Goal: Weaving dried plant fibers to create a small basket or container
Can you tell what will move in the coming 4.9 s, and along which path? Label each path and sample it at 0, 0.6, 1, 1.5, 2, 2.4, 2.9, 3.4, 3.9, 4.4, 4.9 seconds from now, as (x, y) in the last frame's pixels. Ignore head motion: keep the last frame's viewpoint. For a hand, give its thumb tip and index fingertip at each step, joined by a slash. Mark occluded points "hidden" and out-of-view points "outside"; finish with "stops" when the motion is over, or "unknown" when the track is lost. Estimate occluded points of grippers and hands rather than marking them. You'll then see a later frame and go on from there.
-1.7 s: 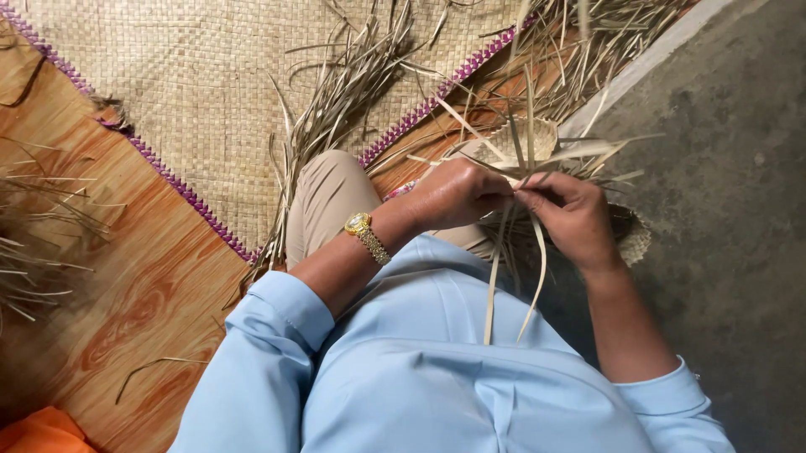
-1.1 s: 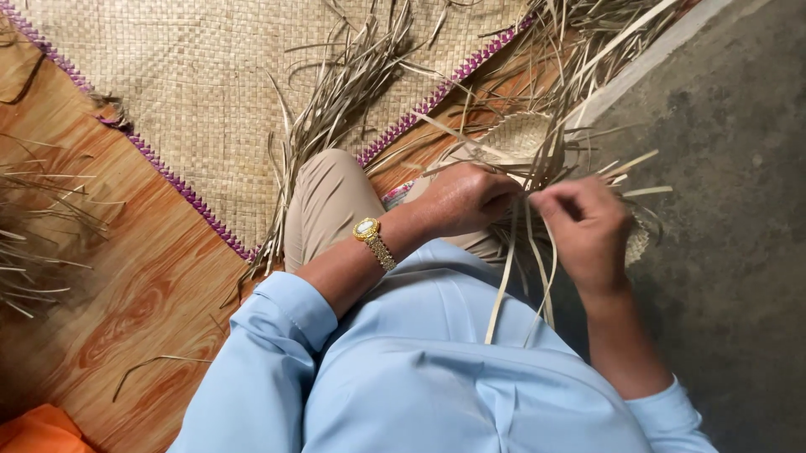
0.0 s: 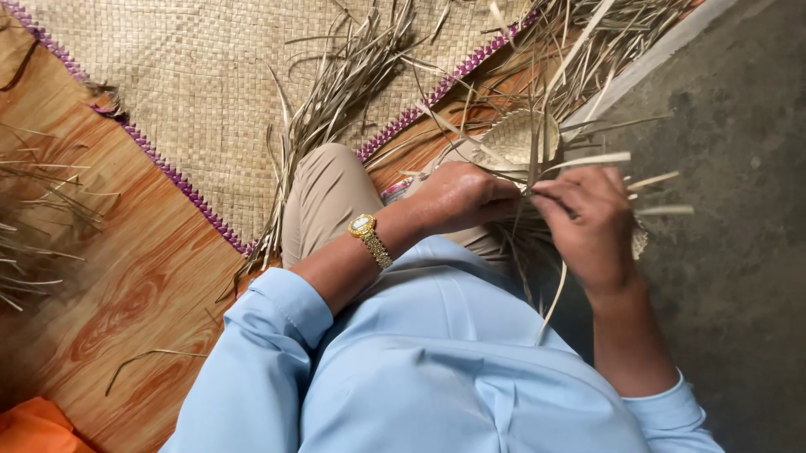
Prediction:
partly woven small basket with loose fiber strands: (524, 164) (520, 156) (522, 155) (524, 156) (522, 156) (520, 156) (520, 154) (521, 155) (515, 151) stops
left hand: (510, 210)/(507, 201) (503, 193)/(512, 187) (510, 186)/(511, 190) (506, 182)/(510, 185) (508, 188)/(514, 184) (507, 198)/(510, 199) (504, 180)/(513, 174) (509, 190)/(516, 180) (506, 177)/(509, 166) (495, 184)/(503, 180) (505, 193)/(515, 189)
right hand: (533, 195)/(537, 187) (522, 186)/(526, 182) (521, 182)/(528, 179) (525, 200)/(532, 192) (597, 182)/(583, 169) (523, 170)/(528, 171) (502, 206)/(505, 206) (542, 179)/(550, 176) (511, 188)/(507, 194) (512, 162)/(523, 163) (518, 168)/(530, 169)

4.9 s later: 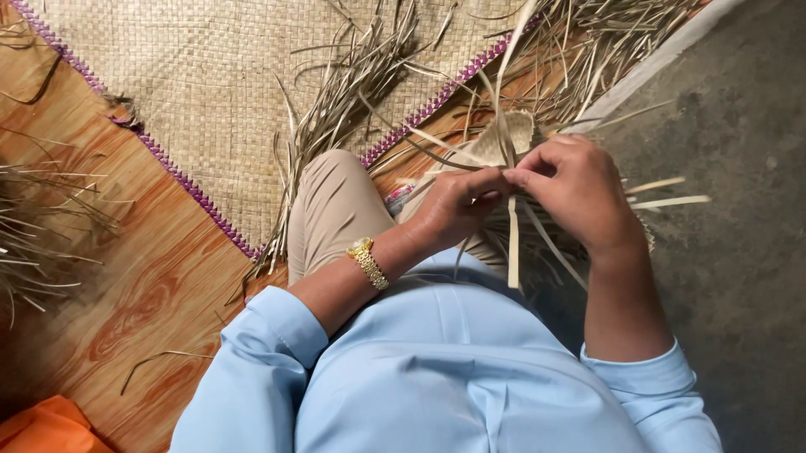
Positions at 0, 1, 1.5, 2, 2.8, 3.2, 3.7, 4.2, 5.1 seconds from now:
partly woven small basket with loose fiber strands: (508, 156) (514, 172) (510, 168) (510, 165) (509, 165) (511, 165) (516, 159) (520, 155) (514, 149)
left hand: (501, 198)/(509, 194) (507, 190)/(506, 181) (498, 189)/(508, 179) (498, 186)/(495, 180) (502, 192)/(490, 191) (503, 193)/(508, 184) (509, 182)/(501, 177) (513, 175)/(500, 188) (502, 182)/(495, 174)
right hand: (512, 174)/(524, 175) (536, 205)/(529, 197) (535, 199)/(543, 178) (509, 208)/(504, 201) (519, 167)/(522, 153) (515, 174)/(521, 171) (514, 213)/(515, 214) (479, 220)/(501, 222) (511, 179)/(516, 173)

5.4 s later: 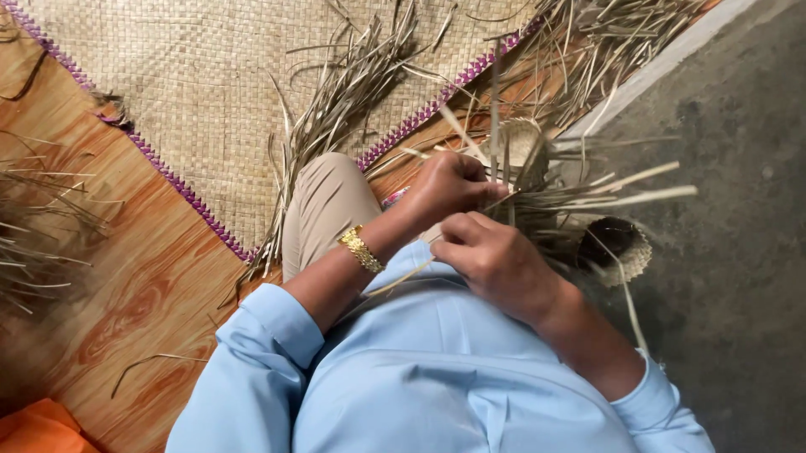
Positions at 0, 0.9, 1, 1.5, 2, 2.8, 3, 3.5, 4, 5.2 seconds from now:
partly woven small basket with loose fiber strands: (516, 169) (523, 163) (522, 164) (522, 172) (518, 175) (520, 180) (515, 183) (523, 187) (524, 194) (518, 181)
left hand: (501, 189)/(481, 194) (503, 197)/(514, 191) (504, 200)/(514, 194) (504, 198)/(515, 196) (508, 197)/(524, 201) (509, 216)/(513, 204) (499, 216)/(506, 204) (502, 231)/(510, 218) (501, 237)/(508, 226) (503, 223)/(495, 217)
right hand: (438, 248)/(434, 254) (534, 180)/(546, 169) (533, 181)/(546, 164) (518, 200)/(528, 170) (523, 181)/(533, 174) (501, 241)/(515, 235) (503, 244)/(507, 249) (520, 227)/(512, 238) (549, 219)/(546, 217) (517, 206)/(518, 210)

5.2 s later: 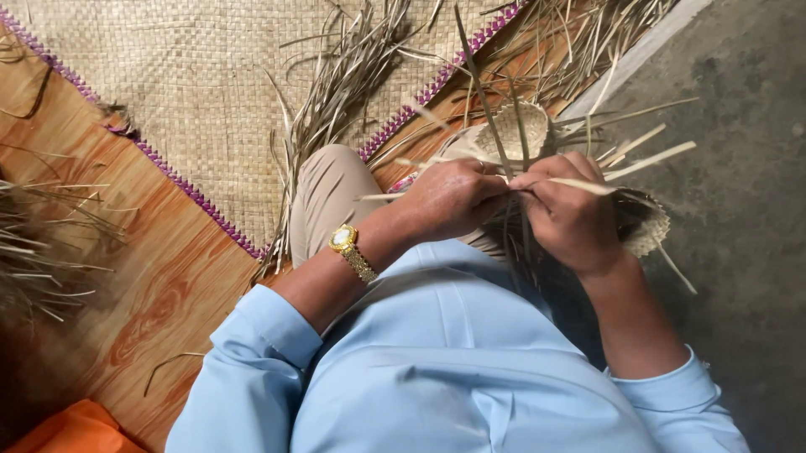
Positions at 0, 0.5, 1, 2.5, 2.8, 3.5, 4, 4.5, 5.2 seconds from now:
partly woven small basket with loose fiber strands: (515, 159) (517, 149) (525, 154) (522, 145) (518, 148) (513, 146) (512, 147) (512, 144) (504, 146)
left hand: (502, 204)/(494, 199) (505, 188)/(513, 184) (502, 187)/(507, 189) (502, 175)/(506, 165) (501, 183)/(508, 172) (500, 187)/(516, 185) (505, 187)/(516, 187) (504, 178)/(509, 177) (498, 165)/(492, 156)
right hand: (516, 185)/(517, 189) (513, 175)/(527, 172) (529, 187)/(543, 179) (518, 200)/(511, 192) (506, 207)/(501, 210) (537, 141)/(534, 167) (542, 124)/(539, 137) (514, 121)/(521, 121) (510, 200)/(499, 186)

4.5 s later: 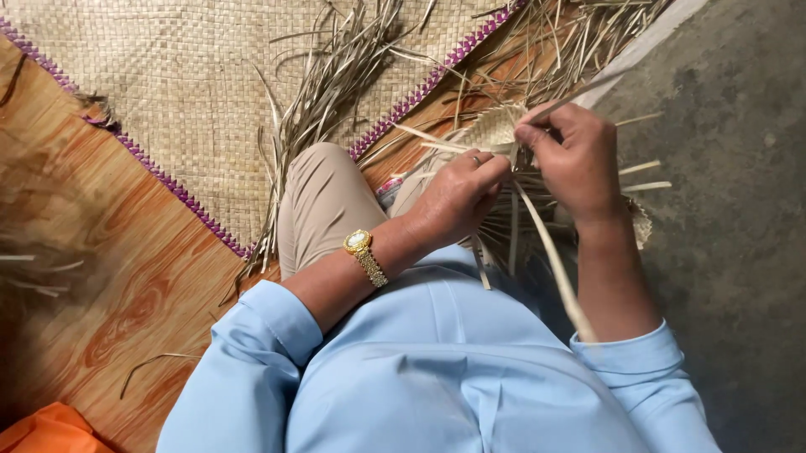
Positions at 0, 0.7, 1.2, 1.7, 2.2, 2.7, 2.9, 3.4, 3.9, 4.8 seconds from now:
partly woven small basket with loose fiber strands: (506, 148) (499, 150) (487, 152) (495, 143) (494, 150) (488, 145) (483, 140) (472, 144) (468, 146) (477, 143)
left hand: (497, 181)/(503, 181) (492, 168)/(486, 159) (488, 187)/(482, 182) (493, 184)/(489, 168) (500, 178)/(495, 175) (499, 171)/(492, 162) (481, 176)/(487, 173) (472, 165)/(461, 176) (454, 187)/(467, 175) (477, 173)/(483, 166)
right hand: (509, 126)/(516, 126) (504, 203)/(493, 189) (518, 153)/(520, 153) (490, 154)/(496, 150) (502, 199)/(492, 201) (504, 173)/(498, 160) (489, 172)/(485, 160) (444, 230)/(435, 222) (412, 254)/(410, 249) (478, 203)/(491, 201)

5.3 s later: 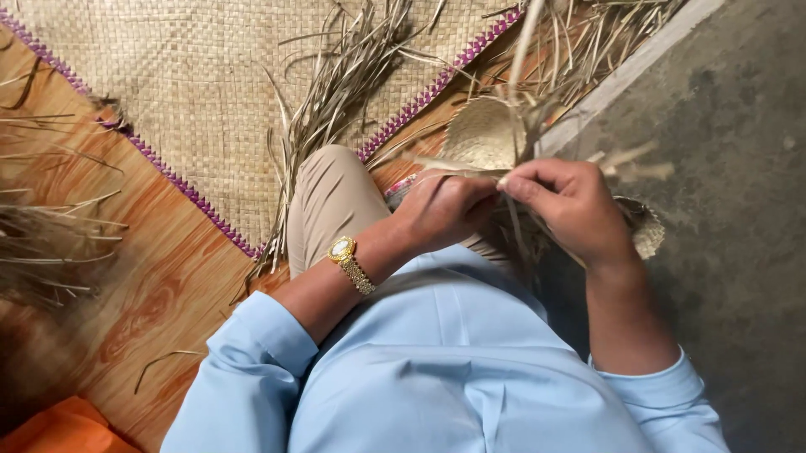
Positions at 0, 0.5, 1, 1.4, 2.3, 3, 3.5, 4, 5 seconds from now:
partly woven small basket with loose fiber strands: (494, 156) (499, 153) (500, 152) (501, 156) (491, 140) (474, 135) (528, 173) (534, 172) (527, 173)
left hand: (492, 206)/(496, 197) (498, 198)/(499, 195) (503, 194)/(492, 196) (506, 199)/(502, 199) (492, 175)/(499, 166) (482, 161)/(489, 155) (524, 171)/(526, 154) (520, 192)/(526, 181) (512, 209)/(528, 211)
right hand: (504, 180)/(500, 183) (539, 183)/(540, 177) (524, 169)/(535, 155) (517, 187)/(517, 185) (505, 167)/(505, 162) (657, 234)/(679, 230) unknown

